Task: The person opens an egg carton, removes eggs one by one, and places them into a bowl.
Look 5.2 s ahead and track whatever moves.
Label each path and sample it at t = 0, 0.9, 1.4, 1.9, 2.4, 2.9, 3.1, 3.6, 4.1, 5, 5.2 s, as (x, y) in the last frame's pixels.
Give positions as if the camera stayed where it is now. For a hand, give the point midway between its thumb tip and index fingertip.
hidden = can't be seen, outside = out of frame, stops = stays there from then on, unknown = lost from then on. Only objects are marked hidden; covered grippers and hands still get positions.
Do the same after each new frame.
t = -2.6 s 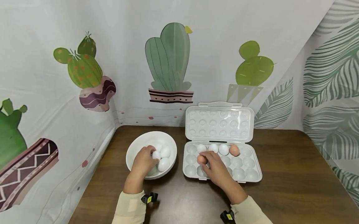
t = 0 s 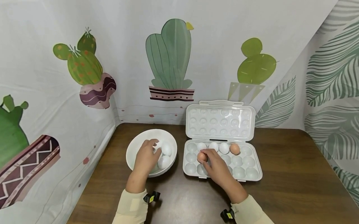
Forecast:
brown egg: (202, 157) (201, 155) (199, 155) (198, 156) (197, 157) (196, 156) (193, 154) (184, 149) (178, 145) (169, 143) (168, 143)
left hand: (156, 145) (173, 145) (185, 152) (192, 157) (193, 157) (193, 156) (191, 154) (182, 149) (175, 145) (167, 142) (166, 142)
right hand: (197, 156) (197, 153) (195, 153) (193, 154) (193, 155) (193, 155) (194, 153) (196, 152) (200, 151) (204, 148) (206, 147)

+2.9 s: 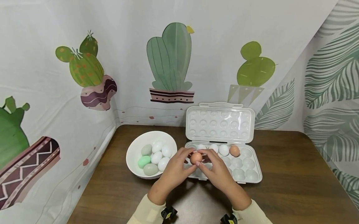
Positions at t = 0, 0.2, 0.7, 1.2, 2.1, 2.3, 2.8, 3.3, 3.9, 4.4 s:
brown egg: (196, 158) (193, 156) (185, 151) (178, 147) (169, 144) (168, 145) (168, 148) (169, 150) (170, 152) (170, 154)
left hand: (193, 157) (191, 156) (182, 150) (176, 146) (167, 143) (166, 144) (165, 147) (166, 151) (167, 152) (166, 154)
right hand: (193, 157) (194, 155) (196, 154) (201, 152) (204, 150) (206, 148) (212, 146) (215, 145) (215, 145) (219, 144)

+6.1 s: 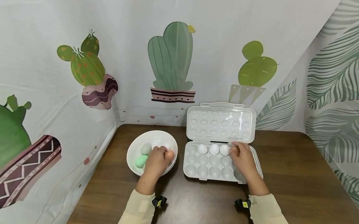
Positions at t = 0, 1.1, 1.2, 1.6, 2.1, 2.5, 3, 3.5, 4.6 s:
brown egg: (235, 151) (235, 151) (235, 150) (234, 149) (231, 146) (226, 147) (217, 150) (210, 154) (201, 159)
left hand: (164, 154) (164, 149) (164, 148) (168, 145) (175, 146) (179, 148) (188, 153) (193, 157) (198, 160)
right hand: (227, 146) (229, 147) (229, 147) (229, 145) (226, 144) (220, 144) (212, 147) (204, 152) (196, 157)

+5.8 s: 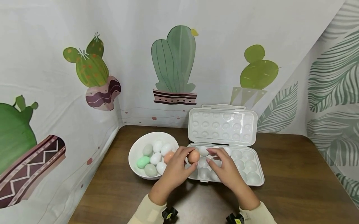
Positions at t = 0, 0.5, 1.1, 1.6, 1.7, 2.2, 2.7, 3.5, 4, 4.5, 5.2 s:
brown egg: (194, 157) (191, 155) (184, 152) (179, 151) (178, 151) (173, 151) (170, 152) (170, 157) (171, 158) (170, 159) (169, 161)
left hand: (192, 156) (189, 153) (182, 150) (178, 149) (177, 149) (172, 149) (169, 150) (168, 156) (167, 156) (167, 160) (162, 163)
right hand: (202, 155) (206, 153) (209, 151) (211, 152) (212, 151) (212, 152) (213, 151) (216, 151) (218, 150) stops

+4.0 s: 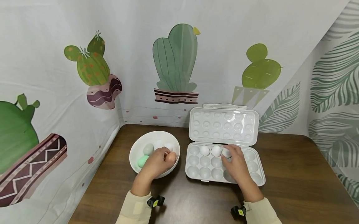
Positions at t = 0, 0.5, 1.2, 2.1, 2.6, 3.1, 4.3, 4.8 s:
left hand: (168, 155) (167, 159) (163, 162) (164, 162) (165, 161) (165, 162) (173, 151) (180, 152)

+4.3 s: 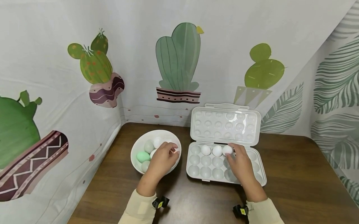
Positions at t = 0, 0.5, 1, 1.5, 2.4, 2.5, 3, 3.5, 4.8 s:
white egg: (228, 151) (226, 149) (218, 152) (211, 156) (205, 160) (205, 161) (203, 161) (201, 160) (186, 149)
left hand: (174, 150) (182, 151) (188, 154) (194, 158) (199, 160) (199, 160) (200, 161) (198, 160) (183, 149)
right hand: (223, 148) (221, 148) (214, 150) (207, 154) (200, 159) (200, 159) (198, 160) (200, 158) (206, 154)

